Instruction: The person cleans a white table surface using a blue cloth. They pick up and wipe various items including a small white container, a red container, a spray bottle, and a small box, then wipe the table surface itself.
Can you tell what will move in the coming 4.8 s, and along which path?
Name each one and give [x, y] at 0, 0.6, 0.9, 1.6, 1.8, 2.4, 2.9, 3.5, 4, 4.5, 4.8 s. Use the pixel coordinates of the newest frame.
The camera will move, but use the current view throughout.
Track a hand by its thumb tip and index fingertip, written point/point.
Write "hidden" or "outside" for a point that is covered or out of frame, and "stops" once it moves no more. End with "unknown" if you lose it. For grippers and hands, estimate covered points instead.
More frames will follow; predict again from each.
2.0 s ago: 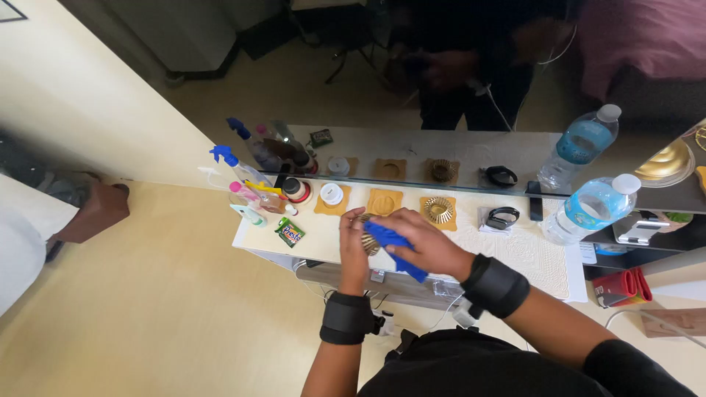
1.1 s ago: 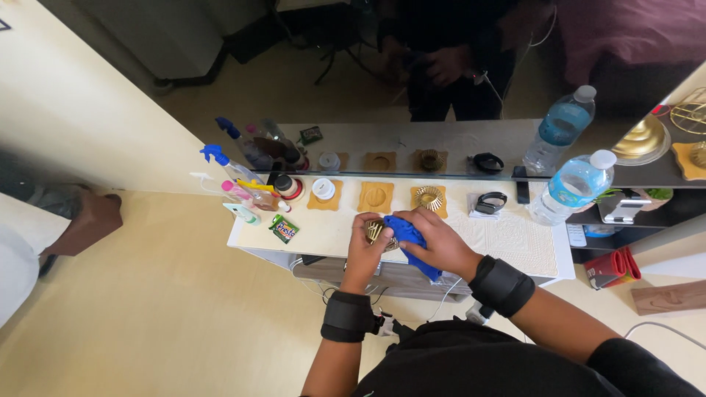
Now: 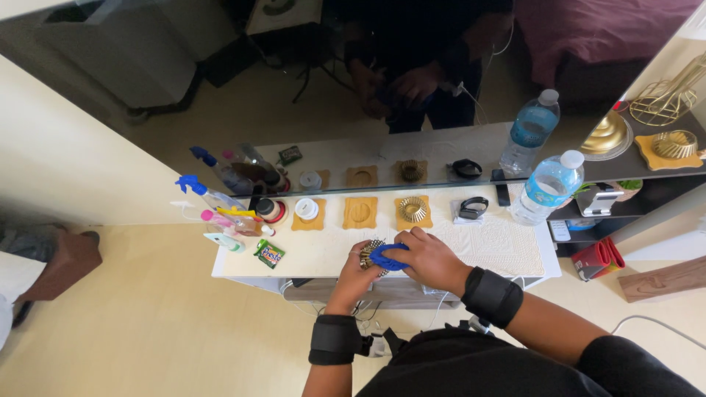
blue cloth: [388, 257] [406, 276] [408, 273] [455, 280] [455, 278] [453, 280] [451, 276] [449, 271] stops
gold ribbed candle holder: [372, 256] [377, 264] [384, 264] [353, 231] [356, 217] [365, 215] [363, 210] stops
left hand: [380, 268]/[373, 244] [384, 272]/[375, 253] [394, 272]/[383, 252] [345, 229]/[341, 224] [355, 219]/[345, 210] [362, 213]/[354, 204] [364, 213]/[342, 205] [353, 252]/[338, 237] [310, 257]/[299, 247] [328, 210]/[293, 195] [326, 214]/[300, 197]
right hand: [405, 268]/[383, 253] [422, 283]/[400, 271] [422, 284]/[405, 266] [445, 279]/[446, 261] [445, 279]/[446, 261] [443, 279]/[446, 261] [441, 275]/[444, 258] [441, 272]/[443, 255] stops

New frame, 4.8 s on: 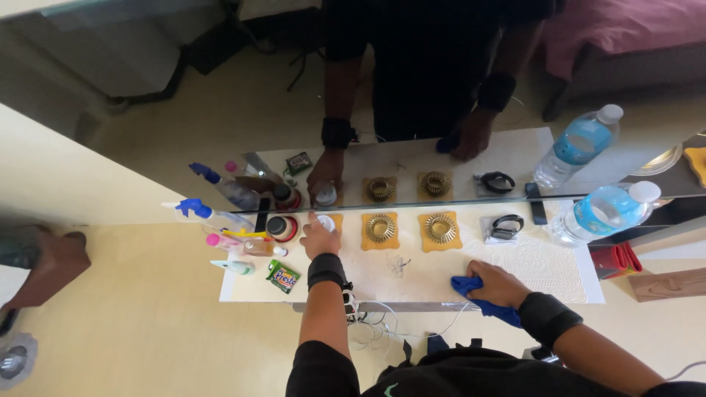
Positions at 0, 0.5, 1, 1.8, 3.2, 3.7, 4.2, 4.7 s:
blue cloth: [480, 297] [478, 298] [479, 296] [477, 297] [297, 303] [289, 320] [295, 316] [282, 327]
square wooden coaster: [331, 232] [331, 232] [331, 232] [337, 245] hidden [283, 273] [279, 281] [288, 285]
small round white container: [323, 224] [370, 254] [382, 261] stops
left hand: [340, 231]/[311, 212] [376, 266]/[360, 234] [361, 276]/[358, 241] [348, 264]/[328, 246] [308, 281]/[322, 274] [276, 276]/[300, 271] [271, 279]/[297, 272] [284, 280]/[307, 278]
right hand: [469, 296]/[472, 278] [466, 297]/[469, 279] [466, 296]/[470, 279] [465, 295]/[467, 278] [298, 298]/[291, 271] [283, 307]/[285, 284] [287, 297]/[287, 274] [274, 308]/[275, 282]

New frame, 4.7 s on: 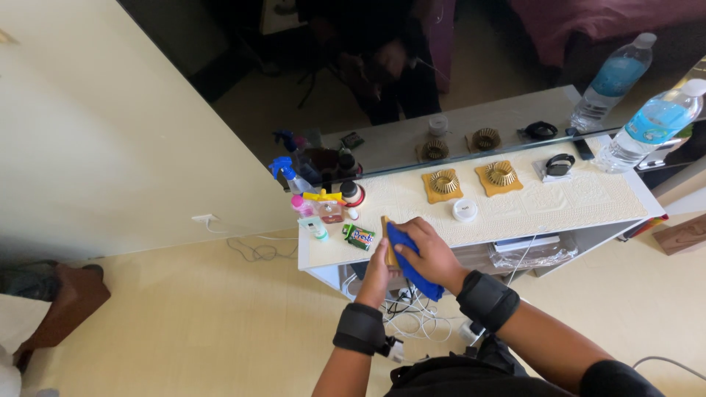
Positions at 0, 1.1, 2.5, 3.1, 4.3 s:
blue cloth: [410, 265] [406, 274] [498, 230] [555, 231] [525, 240]
square wooden coaster: [388, 241] [400, 236] [408, 214] [404, 199] [394, 190]
left hand: [380, 240]/[396, 239] [381, 243]/[408, 242] [422, 229]/[385, 204] [418, 206]/[383, 197] [478, 209]/[461, 190]
right hand: [399, 248]/[395, 226] [400, 278]/[386, 255] [477, 227]/[467, 217] [530, 227]/[517, 219] [512, 238]/[504, 228]

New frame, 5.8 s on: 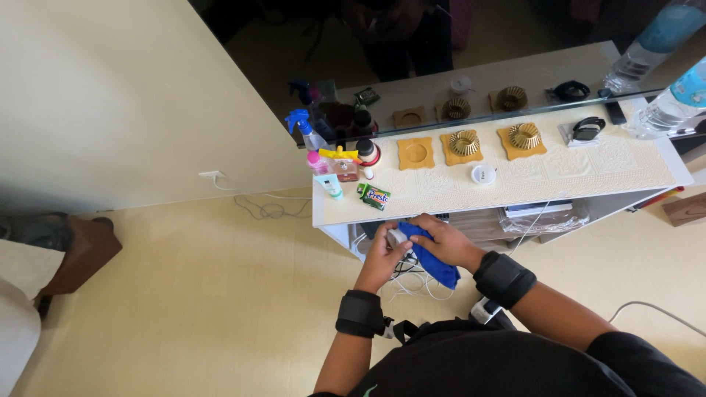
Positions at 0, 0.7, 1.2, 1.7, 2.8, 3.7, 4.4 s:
blue cloth: [430, 256] [416, 244] [424, 246] [423, 248] [455, 228] [497, 227] [496, 226]
small round white container: [396, 237] [402, 241] [408, 243] [410, 240] [419, 218] [410, 168] [415, 161]
left hand: [409, 243]/[399, 225] [405, 248]/[404, 225] [420, 259]/[413, 239] [426, 257]/[413, 239] [431, 231]/[418, 211] [411, 171]/[404, 163] [423, 169]/[397, 162]
right hand: [414, 240]/[409, 225] [423, 252]/[410, 245] [429, 252]/[416, 239] [425, 253]/[411, 241] [446, 231]/[433, 217] [482, 219]/[486, 198] [480, 221]/[485, 199]

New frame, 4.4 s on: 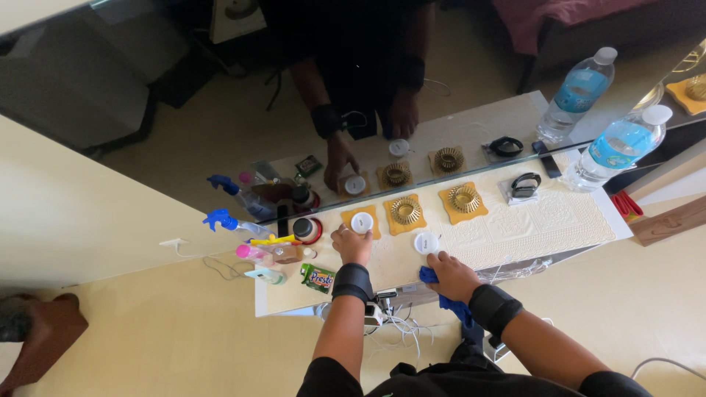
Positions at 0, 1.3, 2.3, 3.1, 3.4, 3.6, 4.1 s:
blue cloth: [445, 291] [442, 292] [411, 337] [466, 271] [482, 270] stops
small round white container: [426, 244] [394, 273] [384, 301] [361, 245] [363, 220] stops
left hand: [370, 232]/[344, 225] [397, 286]/[397, 259] [386, 332]/[380, 290] [374, 250]/[352, 233] [377, 223]/[352, 210] [381, 225]/[358, 210] [362, 249]/[329, 238]
right hand: [428, 286]/[431, 262] [426, 283]/[429, 264] [390, 331]/[383, 316] [441, 258]/[440, 248] [453, 259]/[452, 250] stops

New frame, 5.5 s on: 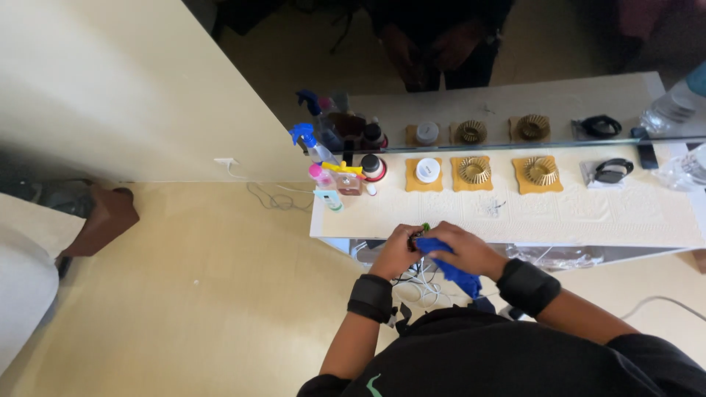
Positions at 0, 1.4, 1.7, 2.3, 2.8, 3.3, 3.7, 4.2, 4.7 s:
blue cloth: [449, 266] [493, 250] [495, 249] [494, 249] [439, 251] [460, 252] [456, 253] [448, 258] [468, 254]
green snack packet: [419, 234] [425, 200] stops
small white-capped bottle: [371, 189] [371, 189] [370, 191] [377, 219] [399, 228] [426, 239] hidden hidden hidden
left hand: [423, 252]/[421, 229] [401, 202]/[382, 203] [382, 196]/[367, 194] [385, 218]/[379, 214] [412, 241]/[414, 229] [429, 247]/[423, 232] [426, 252]/[427, 240] [422, 252]/[421, 224] [427, 244]/[430, 231]
right hand: [431, 253]/[427, 234] [471, 229]/[474, 220] [470, 229]/[476, 222] [470, 229]/[475, 221] [426, 251]/[403, 231] [441, 240]/[433, 226] [440, 249]/[427, 235] [433, 258]/[420, 245] [448, 255]/[432, 235]

